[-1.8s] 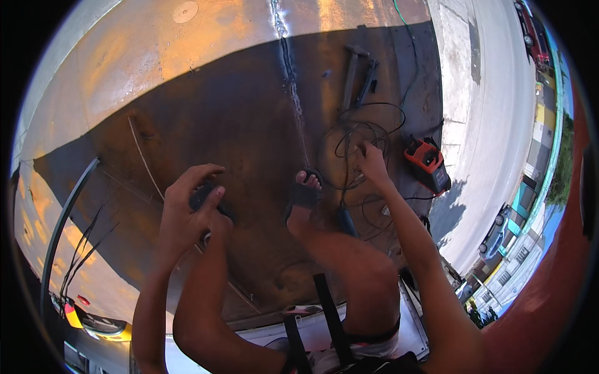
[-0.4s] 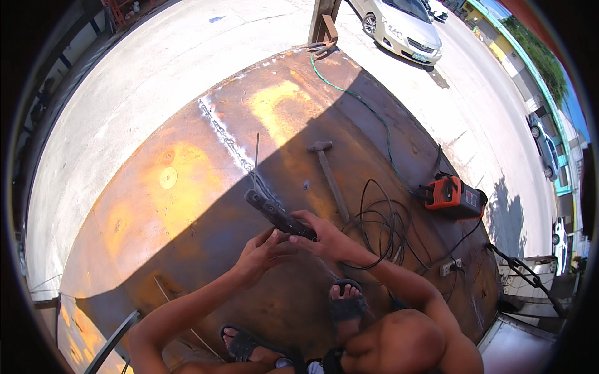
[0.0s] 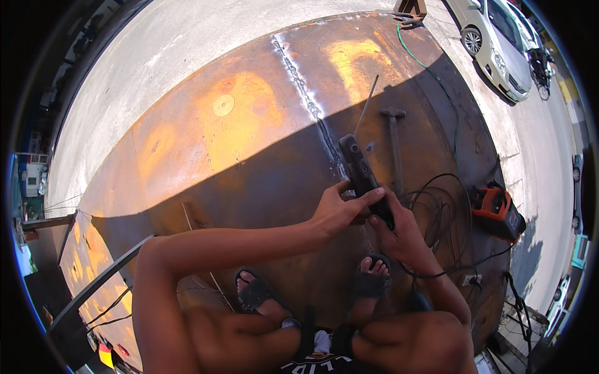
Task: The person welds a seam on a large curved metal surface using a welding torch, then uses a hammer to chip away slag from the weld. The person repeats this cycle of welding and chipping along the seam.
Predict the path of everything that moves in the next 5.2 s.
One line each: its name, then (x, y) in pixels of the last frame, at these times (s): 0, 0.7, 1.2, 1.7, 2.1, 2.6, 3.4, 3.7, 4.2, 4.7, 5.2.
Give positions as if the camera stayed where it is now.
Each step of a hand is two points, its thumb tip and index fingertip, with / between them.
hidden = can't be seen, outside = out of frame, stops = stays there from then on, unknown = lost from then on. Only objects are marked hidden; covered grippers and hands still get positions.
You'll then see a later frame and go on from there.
black welding electrode holder with rod: (364, 180) (381, 215) (366, 239) (361, 247) (366, 262) (374, 263) (338, 269) (333, 268) (331, 260) (322, 261) (317, 262)
ball-peen hammer: (395, 148) (395, 148) (395, 148) (391, 143) (418, 212) (455, 199) (371, 174) (368, 177) (374, 171) (361, 131) (330, 142)
left hand: (379, 192)/(367, 191) (389, 209)/(382, 210) (376, 231)/(361, 229) (368, 240)/(355, 243) (377, 257)/(365, 254) (383, 260)/(374, 258) (342, 263)/(335, 262) (336, 261)/(330, 261) (335, 253)/(328, 253) (322, 255)/(319, 255) (319, 257)/(314, 256)
right hand: (370, 215)/(375, 185) (444, 185)/(447, 178) (398, 168)/(411, 158) (393, 157)/(393, 153) (433, 235)/(436, 219) (449, 222)/(452, 211) (379, 177)/(381, 193) (375, 178)/(378, 196) (378, 171)/(376, 187) (363, 124)/(361, 144) (333, 148)/(336, 166)

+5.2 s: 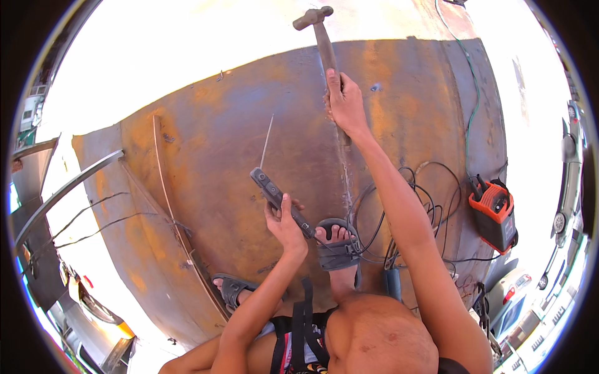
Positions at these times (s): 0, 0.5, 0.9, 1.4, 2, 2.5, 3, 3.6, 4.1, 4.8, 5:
ball-peen hammer: (328, 65) (363, 61) (348, 80) (358, 77) (359, 81) (358, 87) (353, 94) (353, 104) (360, 103) (357, 108) (366, 106)
right hand: (330, 70)/(330, 94) (357, 59)/(355, 79) (348, 72)/(346, 92) (351, 78)/(349, 99) (359, 80)/(360, 102) (355, 87)/(358, 106) (355, 95)/(356, 115) (352, 107)/(352, 127) (358, 105)/(362, 123) (357, 111)/(360, 130) (356, 111)/(359, 129)

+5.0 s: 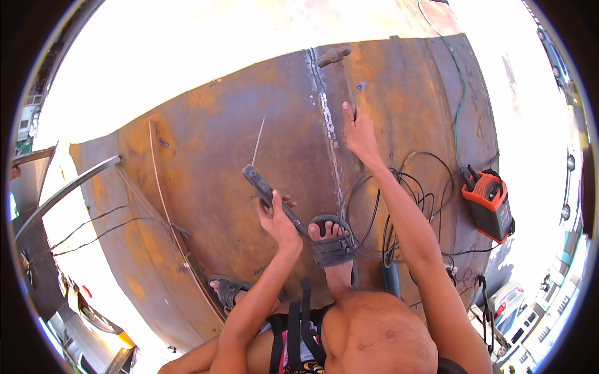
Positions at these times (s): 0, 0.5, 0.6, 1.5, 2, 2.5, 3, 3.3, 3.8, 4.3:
black welding electrode holder with rod: (274, 200) (275, 195) (274, 196) (276, 190) (276, 192) (275, 191) (274, 191) (268, 189) stops
ball-peen hammer: (349, 101) (351, 108) (347, 107) (351, 106) (350, 105) (343, 100) (347, 103) (346, 105) (344, 103) (350, 114)
left hand: (271, 192)/(273, 194) (275, 187)/(275, 188) (275, 187)/(275, 188) (276, 182)/(275, 183) (276, 181)/(276, 183) (276, 182)/(275, 184) (273, 183)/(273, 185) (266, 180)/(266, 182) stops
right hand: (339, 105)/(343, 123) (346, 108)/(348, 126) (348, 108)/(349, 126) (345, 111)/(351, 129) (350, 108)/(350, 128) (344, 104)/(344, 123) (341, 108)/(344, 127) (344, 106)/(345, 126) (345, 106)/(348, 127) (352, 116)/(353, 137)

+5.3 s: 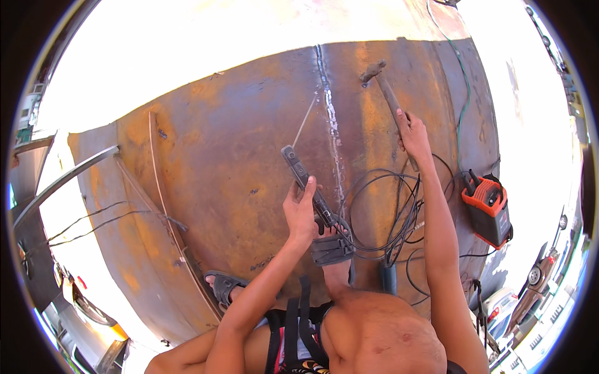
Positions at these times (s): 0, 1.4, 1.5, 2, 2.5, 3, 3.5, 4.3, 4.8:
black welding electrode holder with rod: (307, 185) (354, 160) (347, 156) (345, 158) (347, 156) (346, 152) (345, 147) stops
ball-peen hammer: (394, 108) (412, 104) stops
left hand: (311, 179)/(310, 180) (345, 169)/(342, 158) (341, 168)/(338, 156) (325, 167)/(330, 166) (327, 169)/(333, 168) (334, 172)/(330, 160) stops
right hand: (398, 113)/(400, 124) (354, 167)/(360, 154) (351, 162)/(357, 152) (348, 161)/(351, 157) (350, 167)/(352, 161) (350, 162)/(353, 157) (347, 157)/(351, 154) stops

